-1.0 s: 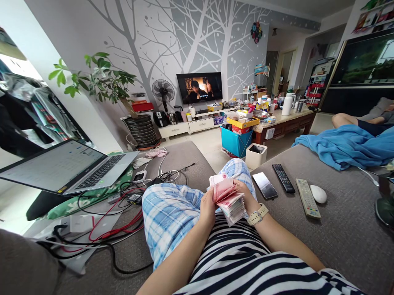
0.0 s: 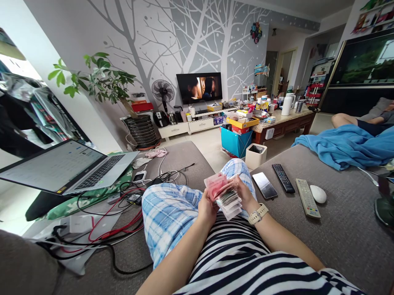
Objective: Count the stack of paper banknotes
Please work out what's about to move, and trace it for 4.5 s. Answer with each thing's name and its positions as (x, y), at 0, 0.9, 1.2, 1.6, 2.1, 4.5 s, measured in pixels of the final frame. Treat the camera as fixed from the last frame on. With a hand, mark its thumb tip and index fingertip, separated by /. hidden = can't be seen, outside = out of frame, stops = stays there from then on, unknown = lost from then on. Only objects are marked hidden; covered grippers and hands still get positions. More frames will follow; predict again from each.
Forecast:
stack of paper banknotes: (223, 196) (221, 185) (221, 182) (220, 186) (221, 188) (209, 196)
left hand: (209, 189)/(216, 187) (216, 190)/(220, 185) (222, 189)/(224, 185) (219, 188)/(223, 186) (217, 189)/(223, 188) (208, 190)/(216, 185)
right hand: (235, 175)/(224, 185) (225, 185)/(222, 180) (224, 184)/(224, 176) (224, 185)/(224, 174) (229, 181)/(222, 187) (217, 219)/(215, 205)

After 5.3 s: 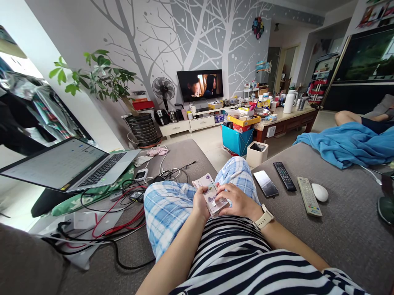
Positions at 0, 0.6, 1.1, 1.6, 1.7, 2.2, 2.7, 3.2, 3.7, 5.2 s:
stack of paper banknotes: (210, 193) (210, 193) (210, 194) (210, 194) (210, 194) (211, 193) (224, 197) (229, 185) (229, 190) (229, 189)
right hand: (218, 216)/(215, 202) (218, 214)/(216, 201) (218, 216)/(216, 202) (218, 211)/(216, 201) (218, 211)/(216, 201) (219, 205)/(219, 188) (226, 183)/(221, 182) (234, 179)/(230, 180) (235, 181)/(232, 185) (238, 176)/(226, 181)

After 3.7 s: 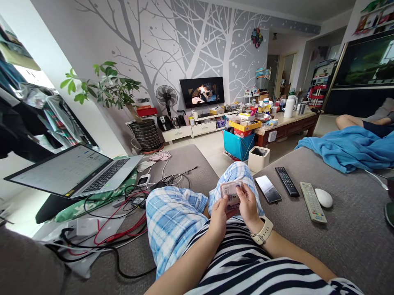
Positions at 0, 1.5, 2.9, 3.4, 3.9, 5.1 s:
stack of paper banknotes: (231, 196) (231, 195) (224, 197) (224, 196) (223, 196) (226, 202)
right hand: (237, 187)/(234, 190) (240, 181)/(228, 187) (235, 189)/(236, 194) (231, 192)/(235, 193) (231, 192)/(234, 198) (236, 190)/(233, 199)

